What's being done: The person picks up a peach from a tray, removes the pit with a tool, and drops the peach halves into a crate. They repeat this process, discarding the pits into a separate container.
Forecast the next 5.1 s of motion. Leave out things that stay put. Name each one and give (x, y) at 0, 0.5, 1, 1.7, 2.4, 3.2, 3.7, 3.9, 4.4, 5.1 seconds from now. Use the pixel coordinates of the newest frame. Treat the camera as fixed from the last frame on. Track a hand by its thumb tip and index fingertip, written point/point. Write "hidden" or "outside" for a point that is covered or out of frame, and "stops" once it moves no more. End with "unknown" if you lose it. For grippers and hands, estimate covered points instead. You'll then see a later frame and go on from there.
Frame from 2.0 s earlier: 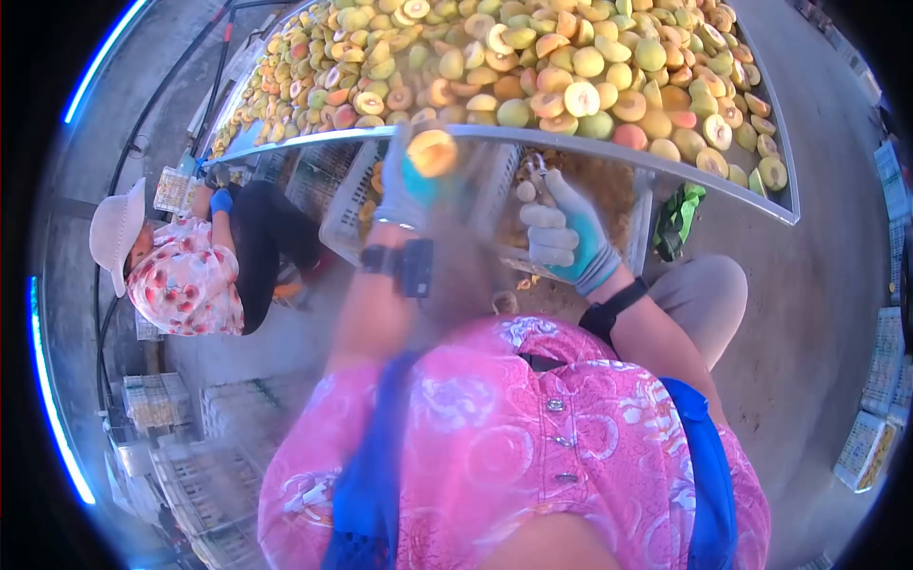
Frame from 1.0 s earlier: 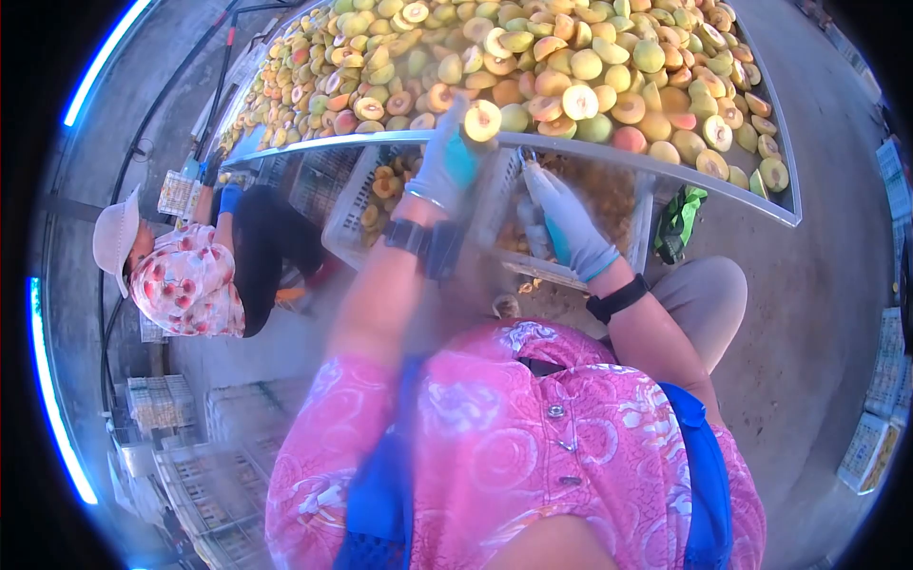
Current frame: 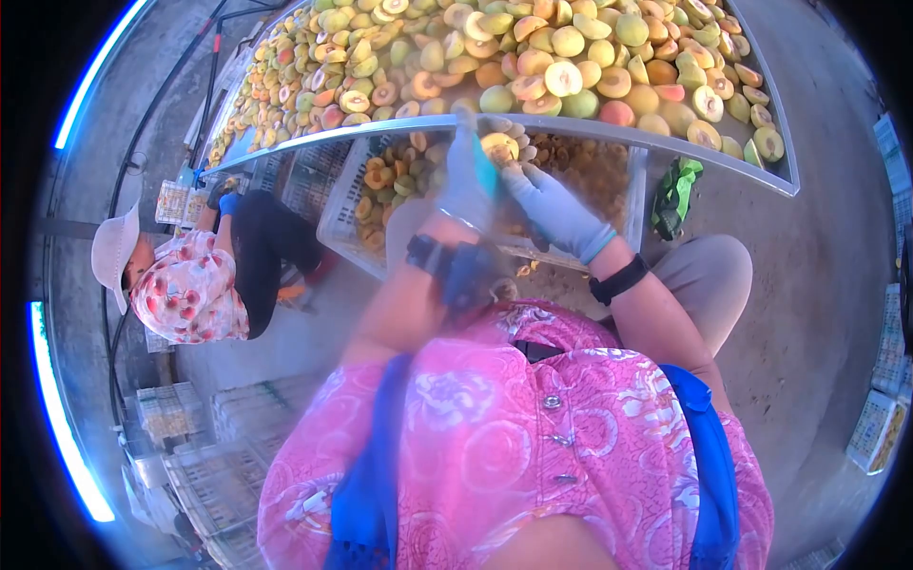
metal pitting tool: (506, 160) (502, 180) (507, 162) (492, 156) (532, 142) (534, 157) (531, 172) (526, 180) (542, 157) (540, 141)
orange-fleshed peach half: (427, 85) (427, 85) (427, 85) (411, 84) (524, 135) (533, 141) (537, 155) (536, 164) (443, 143) hidden
left hand: (458, 108)/(505, 128) (478, 114)/(516, 156) (384, 105)/(392, 103) (414, 84)/(408, 83) (497, 115)/(525, 113) (498, 106)/(535, 125) (509, 106)/(542, 147) (518, 112)/(544, 158) (417, 122)/(451, 120) (500, 97)/(479, 82)
right hand: (510, 172)/(504, 184) (517, 177)/(500, 212) (532, 169)/(507, 198) (498, 159)/(486, 178) (535, 147)/(523, 161) (536, 163)/(519, 178) (536, 175)/(525, 203) (536, 183)/(528, 209) (559, 162)/(541, 179) (549, 151)/(530, 172)

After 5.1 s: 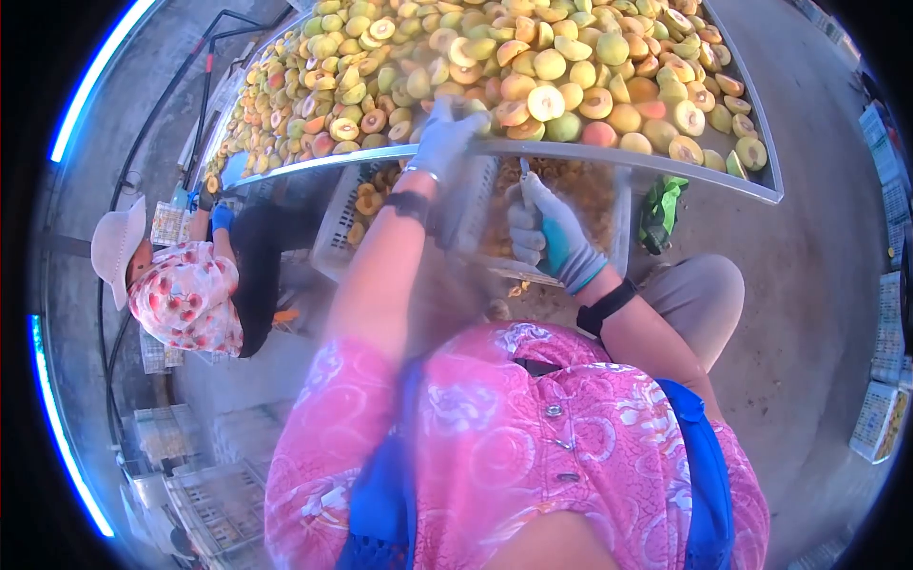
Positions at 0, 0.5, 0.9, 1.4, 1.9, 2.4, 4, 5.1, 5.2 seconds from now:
metal pitting tool: (524, 168) (512, 169) (512, 170) (513, 180) (512, 180) (503, 197) (532, 195) (535, 179) (526, 180)
green-skinned peach half: (475, 115) (491, 154) (504, 163) (508, 166) (506, 168) (503, 180) (396, 177) hidden hidden
yellow-orange peach half: (511, 113) (511, 113) (511, 113) (511, 113) (511, 113) (511, 113) (511, 113) (494, 130) (485, 146)
left hand: (485, 124)/(464, 108) (474, 149)/(497, 141) (476, 151)/(510, 147) (485, 152)/(513, 150) (486, 153)/(510, 150) (475, 139)/(516, 166) (385, 160)/(387, 154) (510, 136)/(502, 116) (493, 148)/(495, 129)
right hand: (532, 177)/(514, 198) (515, 188)/(505, 200) (515, 186)/(506, 200) (516, 190)/(504, 206) (517, 188)/(502, 208) (510, 199)/(499, 224) (524, 206)/(533, 202) (533, 184)/(525, 199) (523, 187)/(517, 203)

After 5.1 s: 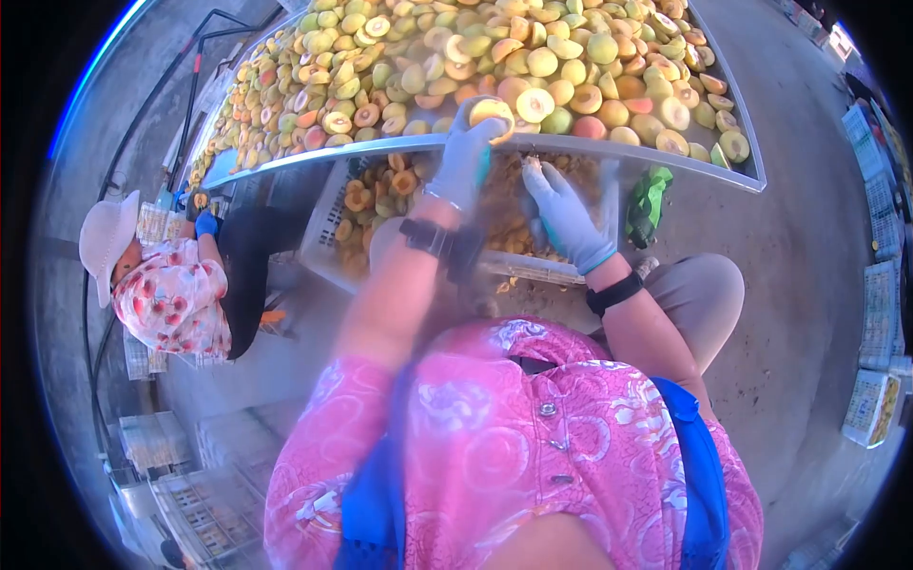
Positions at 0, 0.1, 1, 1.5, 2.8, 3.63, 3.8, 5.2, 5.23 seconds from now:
metal pitting tool: (532, 164) (524, 164) (505, 167) (498, 169) (488, 195) (490, 202) (487, 203) (549, 199) (547, 198)
yellow-orange peach half: (491, 120) (482, 134) (496, 160) (492, 161) (486, 177) (491, 183) (486, 183) hidden hidden
left hand: (507, 125)/(498, 107) (491, 135)/(492, 119) (473, 141)/(497, 139) (472, 144)/(492, 143) (460, 135)/(500, 165) (473, 138)/(502, 174) (468, 141)/(497, 175) (468, 56)/(445, 34) (467, 58)/(445, 35)
right hand: (530, 168)/(522, 183) (521, 170)/(515, 186) (507, 178)/(495, 180) (498, 184)/(487, 191) (491, 197)/(482, 220) (499, 203)/(495, 232) (498, 204)/(494, 230) (541, 204)/(542, 209) (538, 204)/(540, 208)

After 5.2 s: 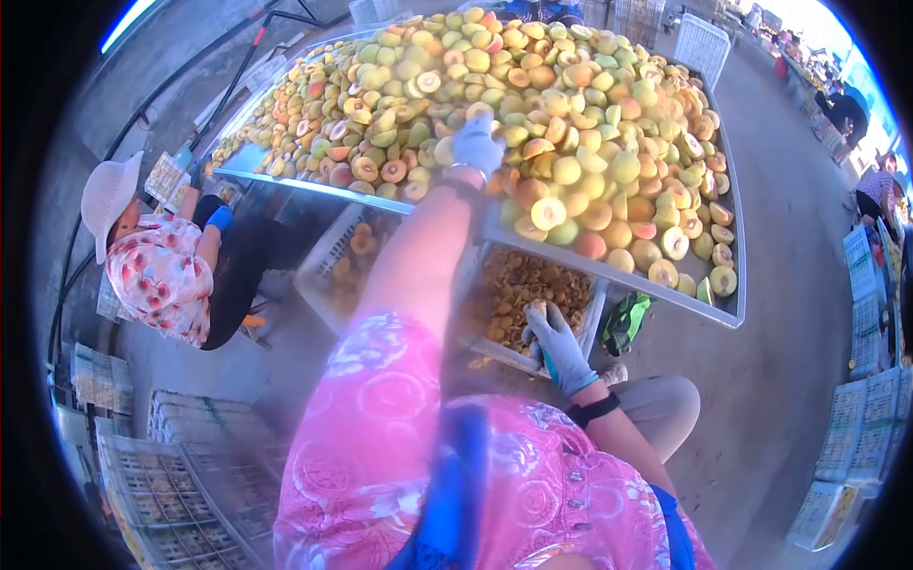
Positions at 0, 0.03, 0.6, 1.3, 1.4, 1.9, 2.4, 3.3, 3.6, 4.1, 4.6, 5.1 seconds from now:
metal pitting tool: (538, 308) (536, 306) (492, 283) (451, 246) (449, 245) (451, 250) (458, 277) (445, 252) (430, 257) (431, 267) (432, 284) (442, 300)
pale yellow peach half: (479, 114) (479, 114) (470, 187) (439, 233) (437, 235) (437, 244) (462, 258) (464, 238) (432, 241) (425, 253) (439, 272) (455, 288)
left hand: (502, 147)/(488, 117) (501, 148)/(487, 119) (468, 197)/(474, 174) (411, 222)/(444, 218) (408, 223)/(443, 220) (423, 231)/(450, 227) (449, 231)/(468, 238) (447, 230)/(463, 240) (412, 227)/(435, 231) (400, 224)/(435, 238) (427, 232)/(458, 265) (448, 246)/(474, 281)
right hand: (529, 311)/(529, 315) (526, 311)/(527, 313) (482, 290)/(484, 282) (449, 270)/(461, 267) (446, 266)/(459, 264) (448, 266)/(459, 265) (452, 289)/(466, 286) (447, 264)/(445, 280) (430, 266)/(427, 282) (426, 277)/(424, 291) (437, 284)/(429, 306) (453, 303)/(443, 326)

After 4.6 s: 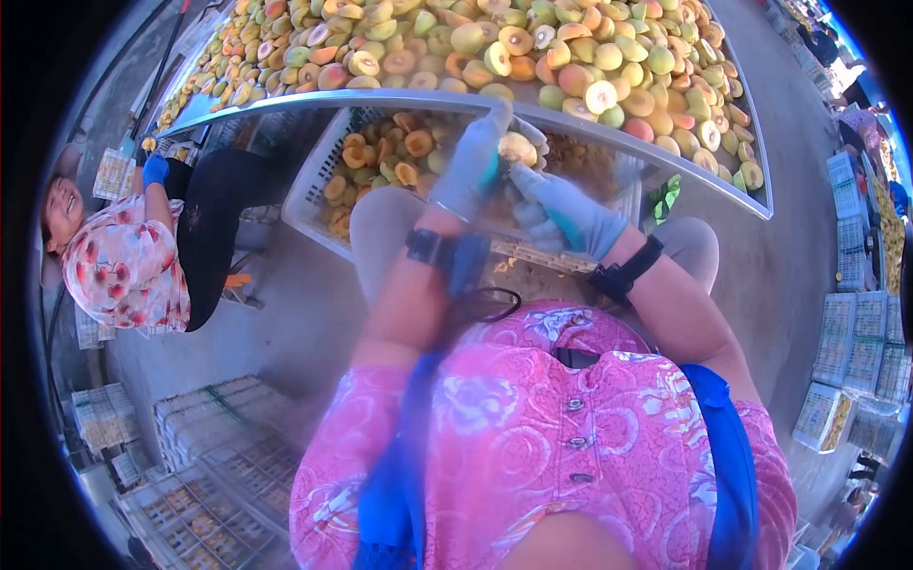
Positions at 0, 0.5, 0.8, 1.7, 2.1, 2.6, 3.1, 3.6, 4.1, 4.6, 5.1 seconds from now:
metal pitting tool: (511, 164) (530, 181) (537, 185) (570, 185) (569, 176) (596, 150) (611, 162) (602, 146) (602, 139) (584, 144) (590, 164)
pale yellow peach half: (516, 150) (535, 168) (538, 167) (568, 171) (558, 165) hidden hidden hidden hidden hidden hidden
yellow peach half: hidden hidden hidden hidden hidden hidden (555, 61) (548, 70) (580, 127) (585, 134) (591, 146)
left hand: (504, 102)/(535, 142) (527, 118)/(555, 160) (525, 118)/(555, 160) (554, 118)/(579, 158) (532, 118)/(562, 141) (435, 76)/(431, 70) (557, 75)/(560, 48) (569, 83)/(566, 67) (564, 103)/(589, 116) (566, 102)/(591, 119) (583, 100)/(597, 137)
right hand: (519, 164)/(508, 192) (543, 184)/(533, 213) (549, 185)/(542, 214) (580, 193)/(570, 221) (582, 191)/(574, 220) (597, 166)/(576, 178) (615, 163)/(595, 172) (605, 160)/(589, 172) (608, 151)/(592, 163) (594, 157)/(574, 155) (601, 171)/(576, 186)

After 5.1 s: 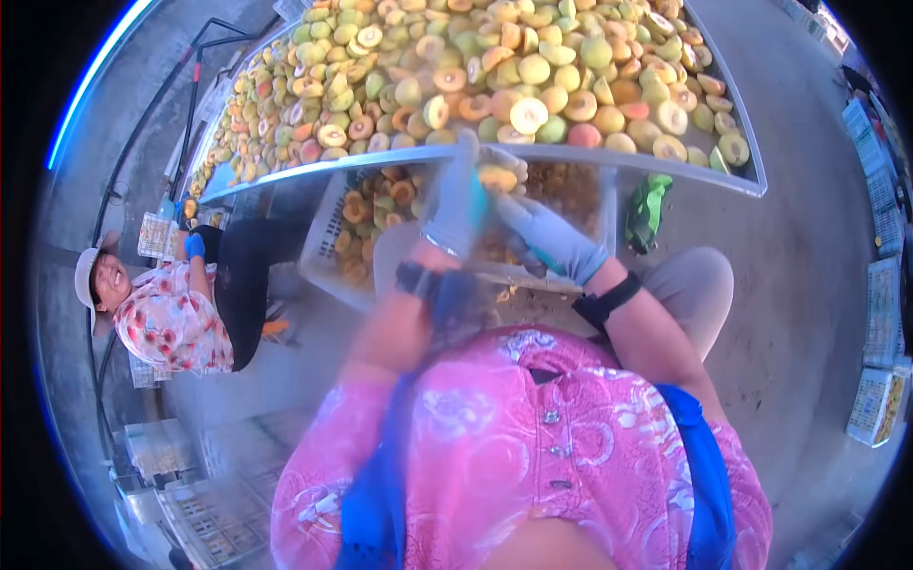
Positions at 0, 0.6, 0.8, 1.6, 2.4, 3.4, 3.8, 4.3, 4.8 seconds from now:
metal pitting tool: (496, 195) (493, 204) (491, 204) (515, 186) (494, 170) (505, 191) (502, 200) (519, 188) (540, 184)
yellow peach half: (437, 111) (437, 111) (437, 111) (437, 111) (468, 148) (503, 175) (502, 180) hidden hidden
left hand: (470, 136)/(507, 164) (470, 143)/(506, 180) (493, 147)/(512, 184) (359, 143)/(366, 137) (459, 137)/(471, 128) (477, 134)/(516, 158) (473, 134)/(523, 168) (350, 150)/(350, 142) (533, 125)/(521, 89)
right hand: (502, 201)/(493, 219) (509, 204)/(501, 232) (499, 209)/(491, 236) (525, 189)/(509, 211) (517, 179)/(492, 206) (511, 198)/(497, 215) (519, 197)/(509, 225) (531, 193)/(513, 212) (540, 179)/(519, 201)

